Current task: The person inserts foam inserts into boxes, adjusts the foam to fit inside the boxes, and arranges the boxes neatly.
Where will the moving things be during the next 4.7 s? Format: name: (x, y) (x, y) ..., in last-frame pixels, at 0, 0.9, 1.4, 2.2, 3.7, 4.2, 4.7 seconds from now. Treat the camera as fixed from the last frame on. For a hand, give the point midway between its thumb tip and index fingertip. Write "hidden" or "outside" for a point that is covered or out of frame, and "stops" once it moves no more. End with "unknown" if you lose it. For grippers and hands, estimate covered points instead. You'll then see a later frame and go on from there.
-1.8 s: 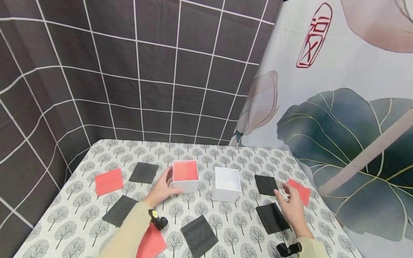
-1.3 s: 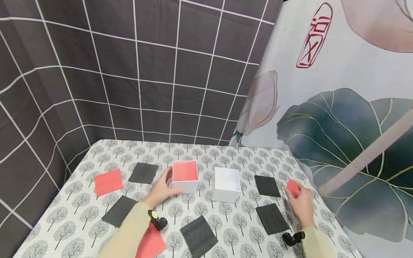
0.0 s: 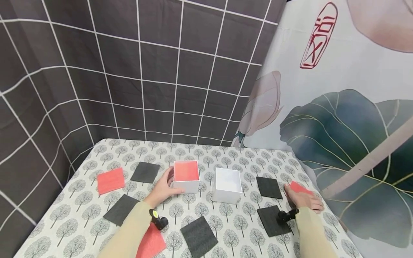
red foam square: (301, 191) (302, 189) (298, 183) (285, 190) (246, 207) (225, 204) (207, 192)
right hand: (306, 191) (307, 193) (303, 187) (291, 192) (249, 207) (229, 205) (210, 191)

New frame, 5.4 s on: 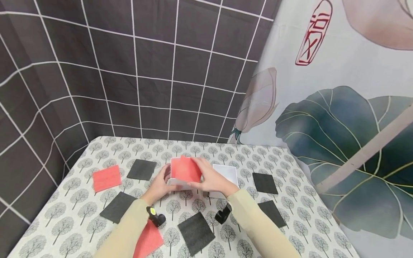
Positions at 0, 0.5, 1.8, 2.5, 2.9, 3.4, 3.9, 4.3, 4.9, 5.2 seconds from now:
red foam square: (187, 170) (184, 166) (183, 166) (183, 167) (183, 168) (183, 168) (178, 169) (176, 170) (179, 168) (183, 168)
right hand: (191, 170) (187, 165) (184, 162) (189, 161) (191, 166) (189, 169) (176, 169) (175, 172) (178, 170) (184, 176)

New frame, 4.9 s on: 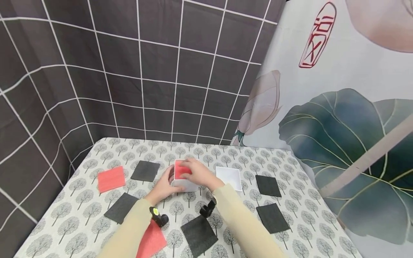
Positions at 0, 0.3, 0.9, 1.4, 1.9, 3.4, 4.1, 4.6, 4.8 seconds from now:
black foam square: (199, 235) (199, 235) (199, 235) (202, 241) (214, 238) (229, 174) (227, 177) stops
left hand: (182, 176) (181, 175) (185, 169) (225, 181) stops
right hand: (181, 171) (187, 177) (193, 220) (201, 242) (215, 239) (230, 175) (228, 179) stops

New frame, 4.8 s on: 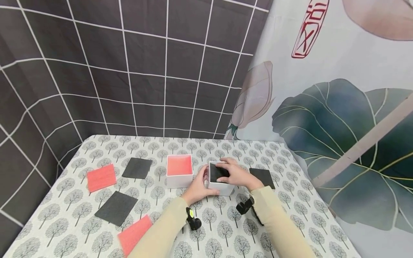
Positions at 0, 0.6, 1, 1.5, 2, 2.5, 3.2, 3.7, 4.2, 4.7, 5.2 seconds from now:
black foam square: (263, 218) (263, 218) (263, 218) (263, 218) (263, 218) (263, 210) (262, 204) (259, 195) (254, 185) (242, 179) (229, 171)
right hand: (219, 173) (222, 171) (229, 172) (240, 179) (257, 193) (267, 207) (267, 201) (263, 192) (258, 183) (245, 176) (231, 170)

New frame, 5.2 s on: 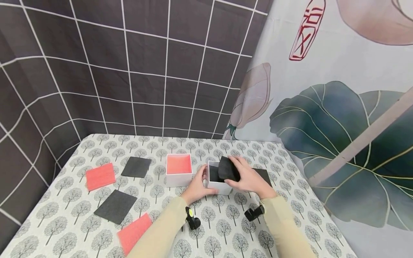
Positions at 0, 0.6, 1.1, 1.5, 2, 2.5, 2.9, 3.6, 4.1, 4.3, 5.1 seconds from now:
black foam square: (228, 169) (220, 169) (219, 171) stops
right hand: (229, 169) (221, 168) (220, 170) (219, 169) (231, 166) (228, 172) (227, 174) (235, 168) (240, 171) (243, 171) (261, 176)

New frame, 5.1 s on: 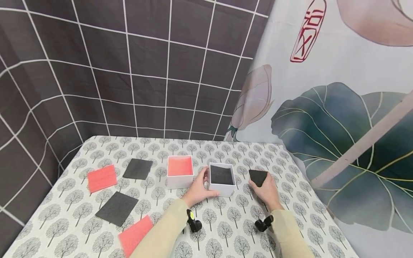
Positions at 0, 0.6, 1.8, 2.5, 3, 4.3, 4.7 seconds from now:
black foam square: (259, 177) (260, 177) (263, 178) (260, 178) (258, 175) (243, 172) (237, 171)
right hand: (263, 178) (266, 182) (271, 182) (268, 182) (265, 178) (250, 174) (244, 173)

